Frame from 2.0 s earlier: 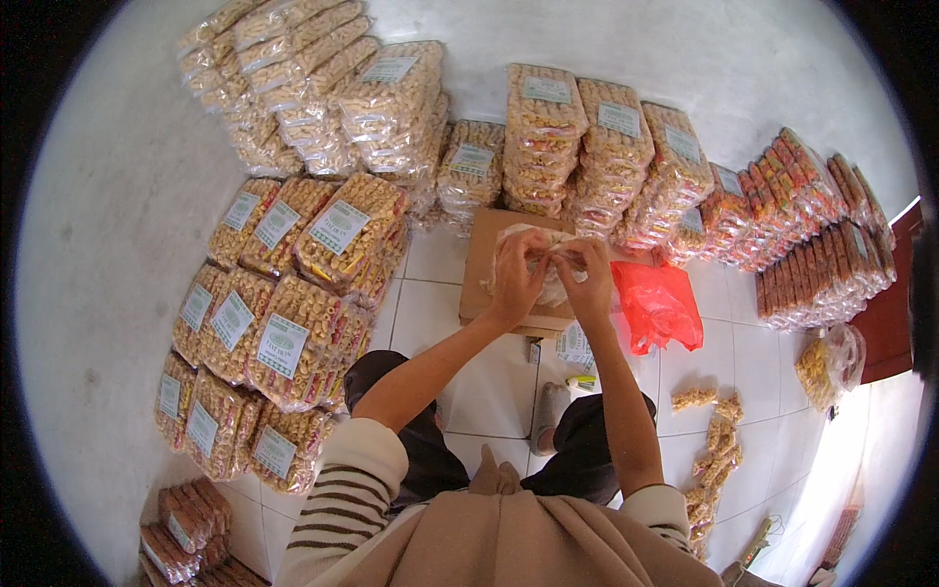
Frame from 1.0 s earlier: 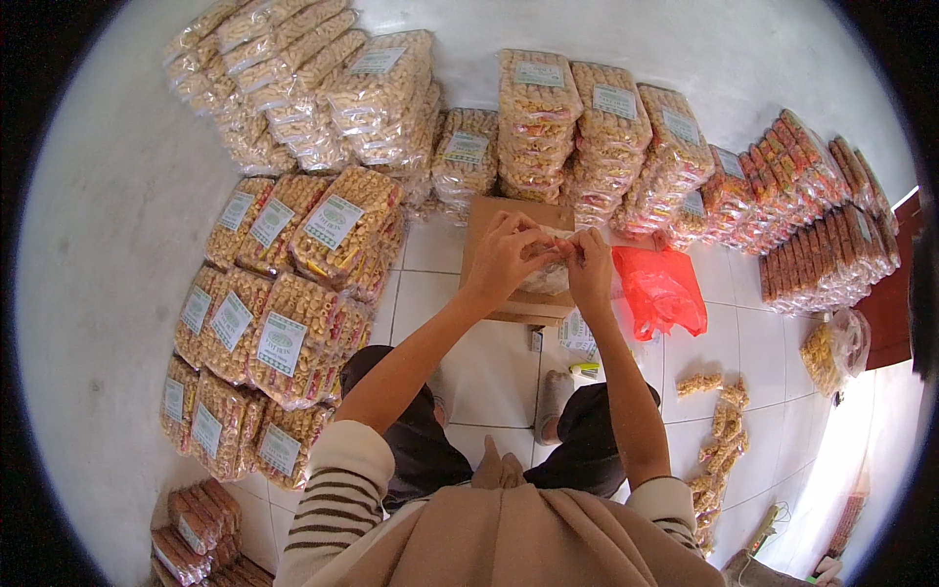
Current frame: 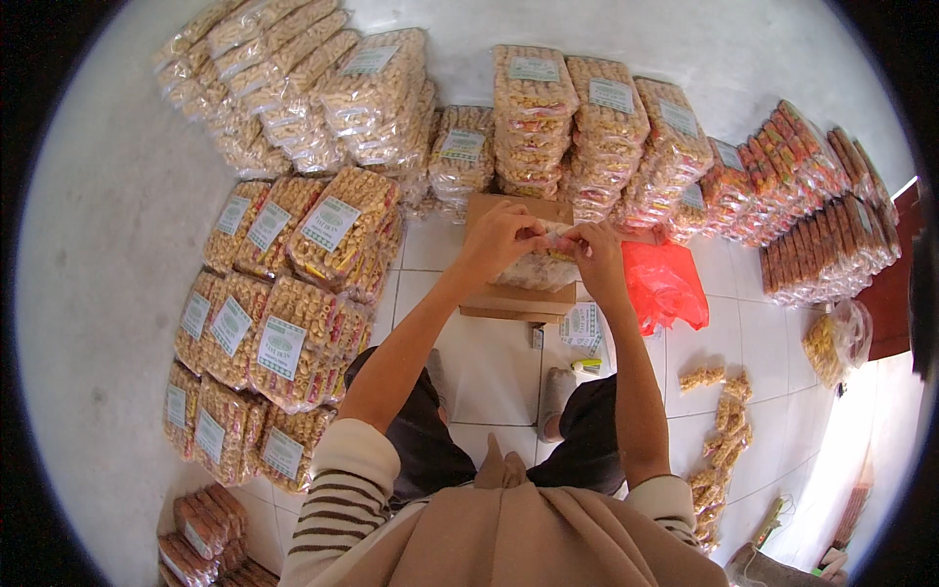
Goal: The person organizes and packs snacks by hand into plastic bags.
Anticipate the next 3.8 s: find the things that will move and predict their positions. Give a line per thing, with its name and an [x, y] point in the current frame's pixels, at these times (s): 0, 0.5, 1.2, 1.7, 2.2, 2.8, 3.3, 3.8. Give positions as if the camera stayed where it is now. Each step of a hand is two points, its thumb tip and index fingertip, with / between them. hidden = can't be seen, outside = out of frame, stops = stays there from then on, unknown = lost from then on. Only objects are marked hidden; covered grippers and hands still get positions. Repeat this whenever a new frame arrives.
right hand: [563, 245]/[569, 239] [558, 232]/[561, 233] [549, 243]/[551, 229] [555, 241]/[555, 232] [558, 239]/[560, 229] [561, 241]/[563, 237] [559, 235]/[563, 220] [555, 238]/[558, 234]

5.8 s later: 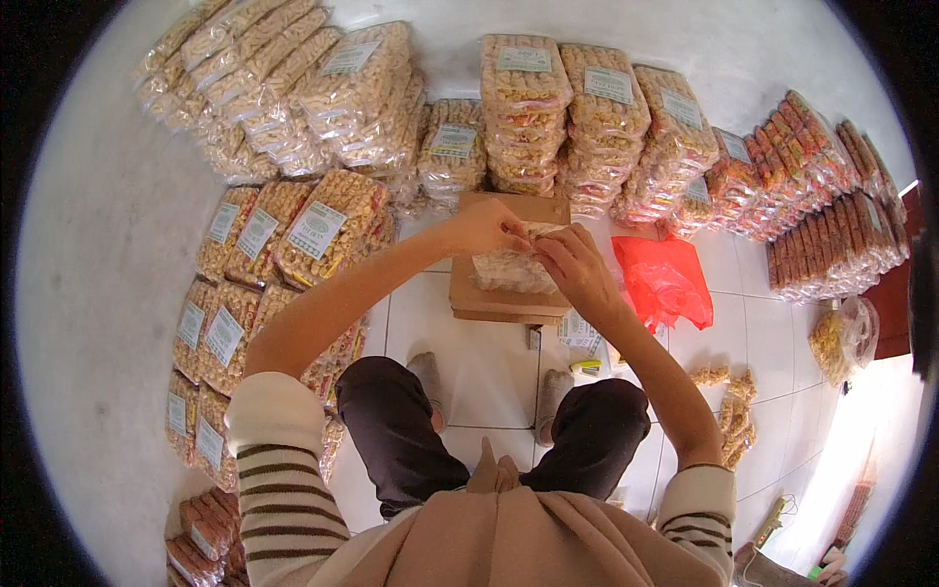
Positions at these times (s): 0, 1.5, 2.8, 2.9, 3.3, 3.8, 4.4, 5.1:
labeled clear bag of snacks: [518, 264] [527, 263] [531, 217] [534, 206] [544, 233] [537, 235] stops
green stapler: [585, 365] [585, 365] [585, 365] [585, 365] [585, 365] [585, 365] [585, 365] [605, 352]
left hand: [529, 252]/[520, 246] [523, 246]/[525, 233] [541, 180]/[544, 159] [544, 194]/[547, 174] [530, 282]/[528, 284] stops
right hand: [543, 258]/[542, 245] [543, 245]/[544, 235] [559, 170]/[559, 166] [561, 187]/[562, 179] [562, 271]/[558, 261] [550, 291]/[545, 282] [591, 370]/[601, 340] [591, 357]/[607, 342]

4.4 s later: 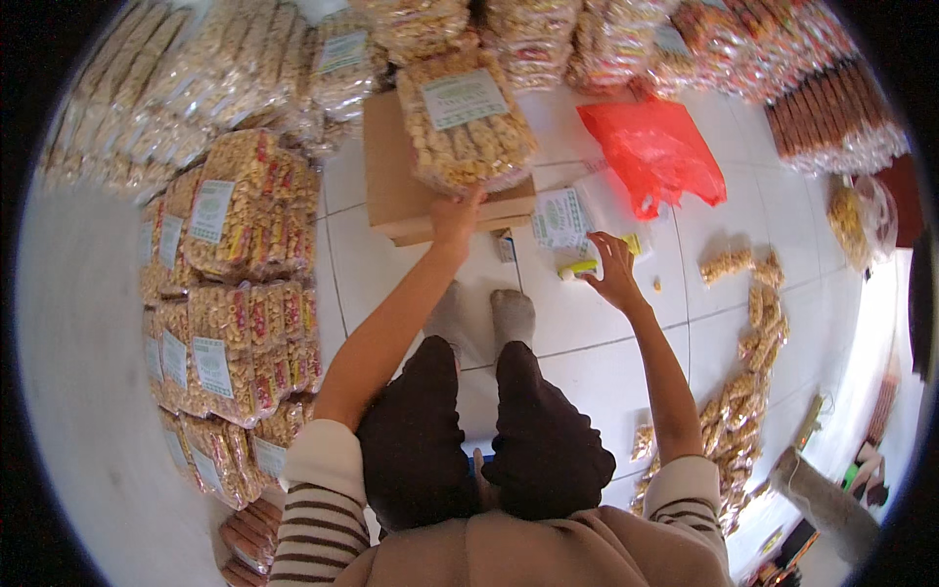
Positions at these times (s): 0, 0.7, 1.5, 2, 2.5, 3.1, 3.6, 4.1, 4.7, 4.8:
labeled clear bag of snacks: [465, 123] [463, 121] [469, 116] [474, 113] [472, 109] [475, 106] [448, 116] [416, 119] [395, 138] [367, 114]
green stapler: [578, 270] [596, 251] [536, 234] [520, 220] [511, 200] [509, 199] [571, 226] [559, 234] stops
left hand: [483, 185]/[483, 197] [476, 185]/[475, 190] [489, 181]/[491, 191] [493, 177]/[495, 186] [494, 173]/[498, 182] [494, 171]/[499, 179] [453, 173]/[460, 183] [415, 170]/[392, 183] [347, 223]/[345, 216] [296, 224]/[309, 212]
right hand: [586, 275]/[591, 234] [581, 260]/[598, 237] [536, 212]/[526, 204] [539, 190]/[516, 187] [515, 169]/[502, 176] [507, 160]/[504, 160] [573, 202]/[577, 208] [564, 168]/[576, 152] [426, 136]/[427, 131] [403, 130]/[423, 107]

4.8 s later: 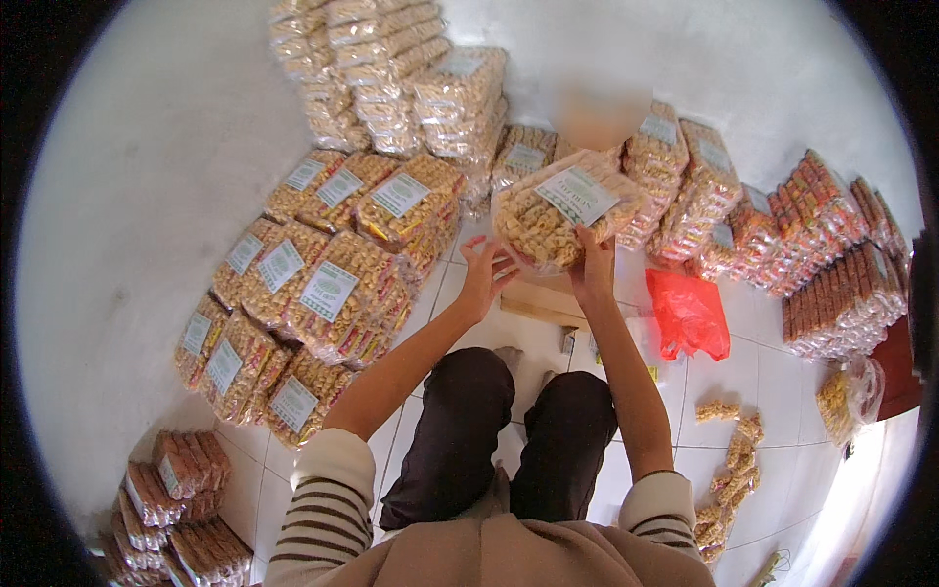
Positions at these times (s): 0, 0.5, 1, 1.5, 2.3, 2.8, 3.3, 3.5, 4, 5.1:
labeled clear bag of snacks: [565, 208] [503, 165] [401, 209] [303, 267] [301, 403] [306, 399] [294, 403] stops
left hand: [499, 237]/[493, 239] [370, 200]/[371, 172] [314, 233]/[309, 216] [216, 337]/[251, 312] [279, 441]/[276, 446] [289, 431]/[274, 441] [278, 295]/[232, 288] [371, 263]/[350, 244] [574, 281]/[565, 279] [627, 370]/[613, 353]
right hand: [579, 226]/[584, 221] [677, 176]/[695, 145] [488, 191]/[507, 166] [369, 216]/[379, 203] [320, 370]/[321, 347] [321, 396]/[305, 377] [395, 236]/[385, 228] [502, 236]/[496, 234] [640, 266]/[637, 279] [642, 379]/[655, 375]

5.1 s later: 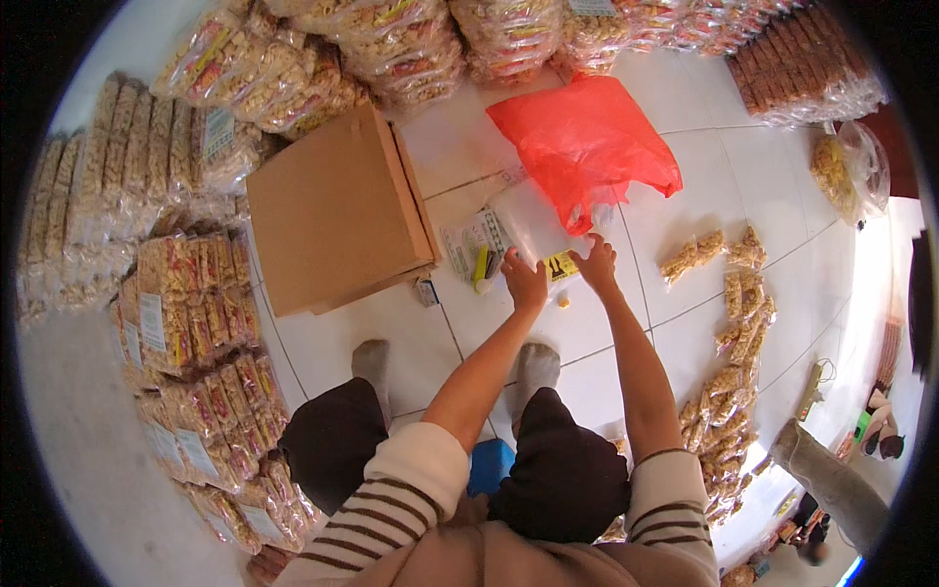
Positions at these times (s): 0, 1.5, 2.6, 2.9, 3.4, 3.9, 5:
pack of plastic bags with yellow label: [538, 235] [324, 271] [477, 323] [515, 316] [471, 237] [523, 229] [519, 238]
single clear plastic bag: hidden hidden hidden [578, 290] [682, 89] [589, 186] [247, 151]
left hand: [542, 262]/[511, 247] [326, 248]/[299, 204] [501, 280]/[492, 221] [528, 238]/[516, 203] [463, 207]/[452, 194] [496, 167]/[489, 166] [200, 263]/[226, 233]
right hand: [571, 257]/[589, 240] [386, 228]/[380, 215] [514, 264]/[523, 249] [626, 242]/[641, 230] [832, 286]/[817, 274] [683, 208]/[676, 202] [488, 173]/[464, 147]

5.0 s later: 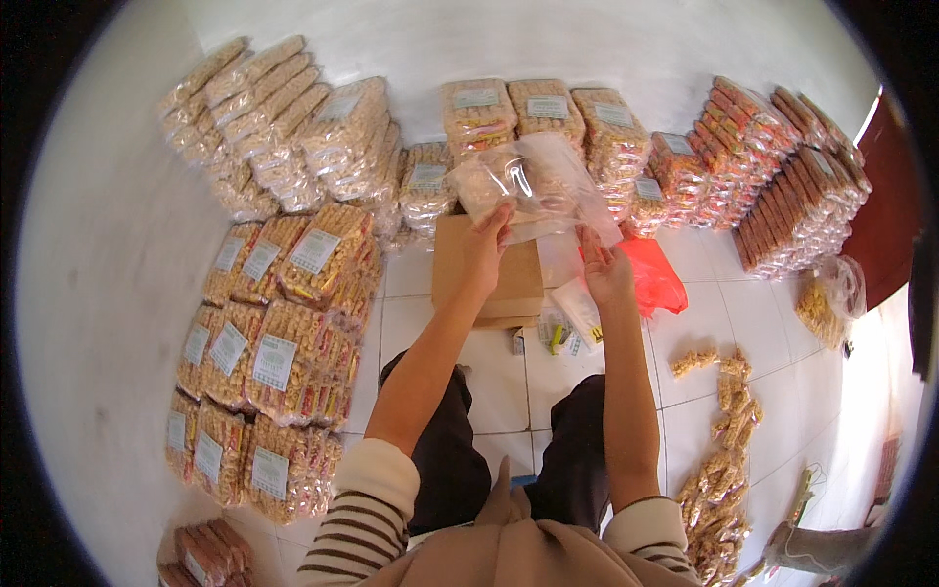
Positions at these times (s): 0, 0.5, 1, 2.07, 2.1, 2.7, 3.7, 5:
single clear plastic bag: [534, 188] [483, 211] [512, 232] [499, 257] [499, 260] [493, 261] [476, 243] [515, 266]
left hand: [504, 209]/[509, 210] [497, 209]/[493, 231] [487, 208]/[484, 214] [493, 236]/[500, 219] [493, 238]/[498, 224] [463, 236]/[455, 240] [451, 285]/[464, 264] [670, 391]/[679, 381]
right hand: [610, 236]/[596, 232] [496, 239]/[503, 226] [554, 224]/[557, 218] [519, 239]/[516, 232] [515, 239]/[514, 231] [547, 236]/[541, 227] [529, 278]/[521, 265] [702, 448]/[715, 442]

